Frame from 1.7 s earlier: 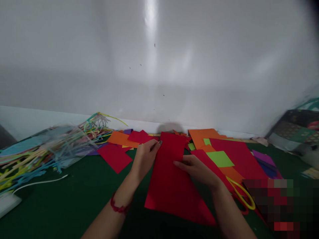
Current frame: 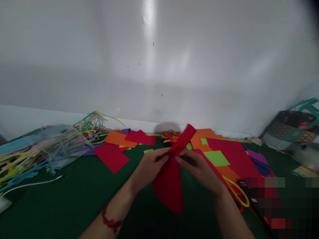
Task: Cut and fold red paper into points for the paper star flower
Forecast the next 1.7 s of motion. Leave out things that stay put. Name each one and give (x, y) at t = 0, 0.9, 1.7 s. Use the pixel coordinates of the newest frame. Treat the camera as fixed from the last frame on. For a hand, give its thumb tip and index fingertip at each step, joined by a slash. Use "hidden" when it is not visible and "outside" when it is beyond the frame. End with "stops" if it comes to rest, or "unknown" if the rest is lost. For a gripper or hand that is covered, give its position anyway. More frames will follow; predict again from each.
large red paper sheet: (172, 173) (173, 170) (165, 173)
right hand: (179, 158)/(177, 160) (191, 147)/(189, 150) (192, 149)/(190, 148)

